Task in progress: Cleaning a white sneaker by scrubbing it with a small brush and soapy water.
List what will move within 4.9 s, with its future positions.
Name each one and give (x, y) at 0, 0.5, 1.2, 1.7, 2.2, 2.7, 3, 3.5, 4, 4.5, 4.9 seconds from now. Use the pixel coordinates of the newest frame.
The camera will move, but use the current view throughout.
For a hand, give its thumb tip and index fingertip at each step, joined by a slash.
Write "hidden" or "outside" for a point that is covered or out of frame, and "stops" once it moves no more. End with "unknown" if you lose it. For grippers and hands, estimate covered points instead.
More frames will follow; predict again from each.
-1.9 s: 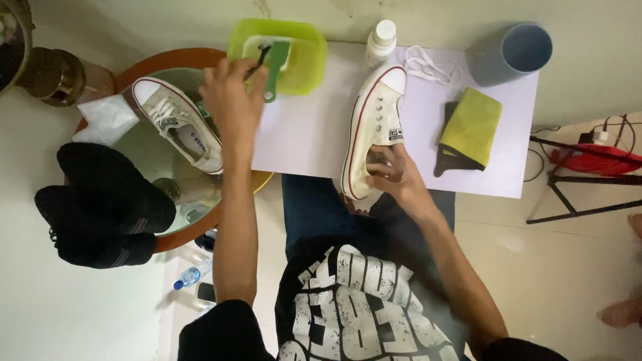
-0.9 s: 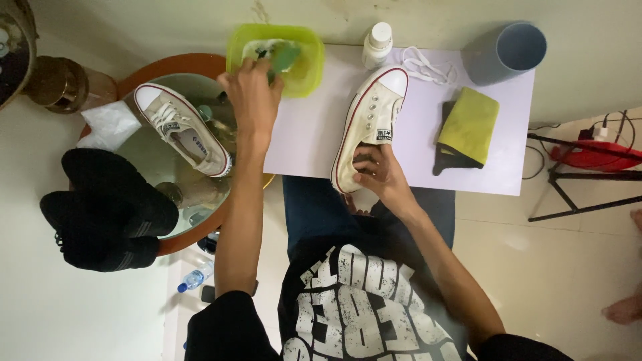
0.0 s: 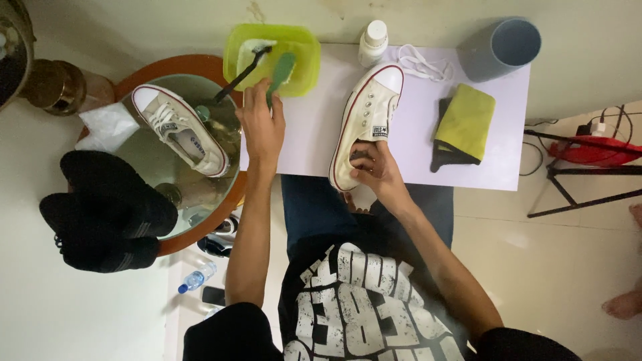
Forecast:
green scrubbing brush: (280, 75) (273, 66) (284, 76) (337, 162) (338, 171) (334, 162) (344, 125) (337, 135) (332, 144) (330, 153) (326, 174)
white sneaker without laces: (367, 123) (372, 122) (371, 119) (376, 111) (377, 110) (376, 110) (377, 110) (377, 110) (375, 106) stops
left hand: (273, 94)/(271, 80) (270, 90)/(262, 73) (281, 98)/(275, 82) (333, 183)/(331, 171) (335, 195)/(333, 188) (331, 185)/(330, 176) (341, 145)/(339, 137) (336, 154)/(333, 152) (332, 165)/(329, 160) (329, 174)/(325, 164) (325, 196)/(322, 193)
right hand: (349, 172)/(362, 133) (355, 173)/(382, 133) (352, 172)/(380, 133) (354, 167)/(383, 126) (354, 170)/(382, 127) (352, 168)/(381, 122) (350, 170)/(379, 119) (349, 167)/(378, 118) (349, 162)/(372, 115) (350, 166)/(377, 112) (350, 165)/(373, 118)

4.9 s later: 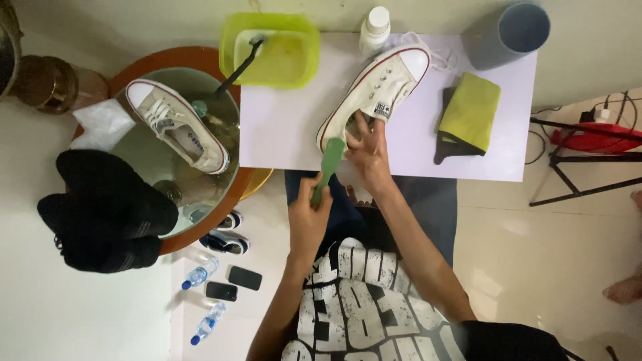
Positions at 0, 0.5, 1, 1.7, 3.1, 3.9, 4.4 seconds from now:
green scrubbing brush: (328, 167) (332, 159) (324, 143) (328, 168) (284, 83) (271, 62) (330, 136)
left hand: (327, 190)/(324, 187) (330, 185)/(326, 173) (328, 168)/(322, 159) (328, 187)/(324, 186) (287, 100)/(279, 98) (270, 87)/(262, 71) (329, 156)/(321, 144)

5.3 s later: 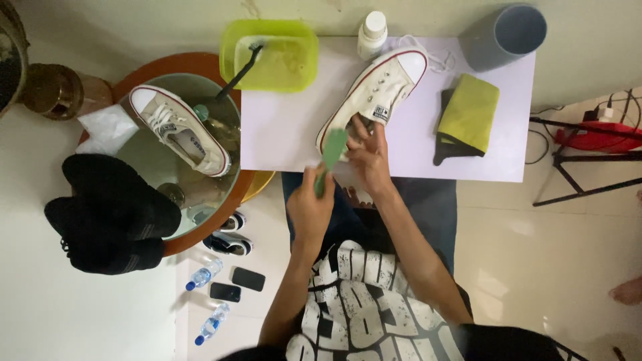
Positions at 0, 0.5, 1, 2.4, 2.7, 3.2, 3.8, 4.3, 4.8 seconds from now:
green scrubbing brush: (330, 157) (331, 159) (319, 164) (338, 124) (329, 157) (332, 134) (329, 142) (330, 141) (327, 128)
left hand: (330, 173)/(324, 172) (329, 174)/(326, 173) (319, 180)/(314, 180) (338, 140)/(333, 141) (329, 174)/(326, 171) (334, 151)/(328, 152) (331, 161)/(325, 158) (332, 157)/(326, 159) (324, 145)/(318, 147)
right hand: (350, 156)/(370, 110) (350, 156)/(363, 122) (352, 154)/(372, 107) (350, 152)/(359, 121) (351, 153)/(362, 119) (349, 151)/(362, 110) (347, 150)/(359, 112) (348, 147)/(359, 109) (347, 149)/(361, 104)

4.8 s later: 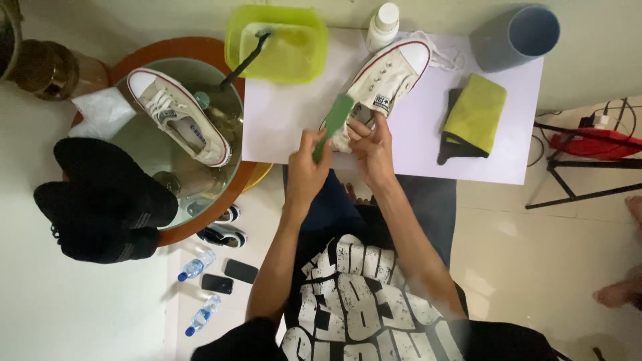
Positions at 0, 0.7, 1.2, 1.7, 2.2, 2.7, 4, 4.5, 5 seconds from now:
green scrubbing brush: (334, 122) (370, 163) (375, 160) (394, 148) (399, 143) (396, 138) (391, 134) stops
white sneaker without laces: (376, 94) (382, 111) (385, 111) (392, 110) (392, 109) (393, 110) (400, 98) stops
left hand: (330, 140)/(324, 142) (361, 181)/(352, 178) (366, 175)/(360, 174) (384, 165)/(378, 164) (391, 164)/(386, 163) (392, 153)/(387, 148) (387, 153)/(381, 149) (387, 152)/(380, 148) (389, 148)/(382, 145)
right hand: (351, 145)/(367, 100) (399, 161)/(385, 130) (408, 163)/(400, 122) (409, 154)/(405, 121) (408, 154)/(428, 124) (409, 149)/(416, 129) (410, 139)/(416, 125) stops

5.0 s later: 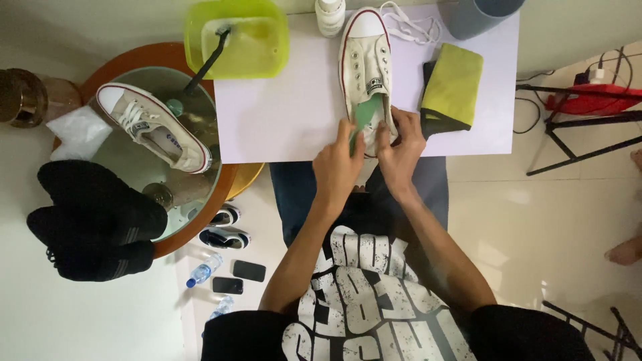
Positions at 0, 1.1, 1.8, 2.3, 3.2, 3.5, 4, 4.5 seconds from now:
green scrubbing brush: (362, 118) (232, 55) (238, 57) (349, 141) (353, 144) (345, 131) (346, 126) (344, 113)
left hand: (362, 135)/(355, 133) (235, 74)/(227, 72) (242, 81)/(235, 66) (342, 156)/(339, 143) (353, 165)/(349, 166) (345, 150)/(343, 151) (350, 147)/(346, 145) (348, 133)/(343, 132)
right hand: (384, 122)/(387, 108) (383, 123)/(388, 111) (381, 126)/(378, 123) (371, 137)/(379, 131) (377, 137)/(380, 138) (367, 134)/(368, 138) (370, 135)/(364, 131) (366, 135)/(363, 134)

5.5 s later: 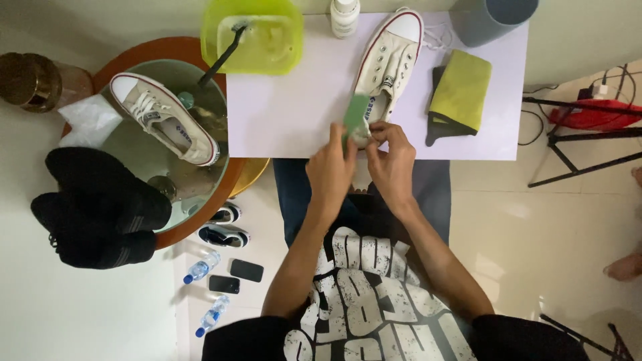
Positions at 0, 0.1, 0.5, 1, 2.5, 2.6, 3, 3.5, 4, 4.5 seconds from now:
green scrubbing brush: (352, 120) (357, 104) (351, 132) (349, 142) (350, 145) (346, 130) (344, 141) (345, 128) (355, 139) (344, 124)
left hand: (350, 138)/(346, 136) (355, 124)/(350, 121) (351, 152)/(345, 150) (347, 160)/(341, 158) (348, 160)/(340, 157) (343, 144)/(334, 142) (338, 153)/(331, 149) (336, 140)/(333, 138) (347, 149)/(342, 148) (336, 137)/(332, 133)
right hand: (374, 138)/(372, 138) (376, 137)/(373, 138) (375, 137)/(373, 138) (377, 138)/(375, 138) (377, 138)/(375, 140) (378, 136)/(375, 139) (379, 136)/(378, 137) (384, 137)/(383, 137) stops

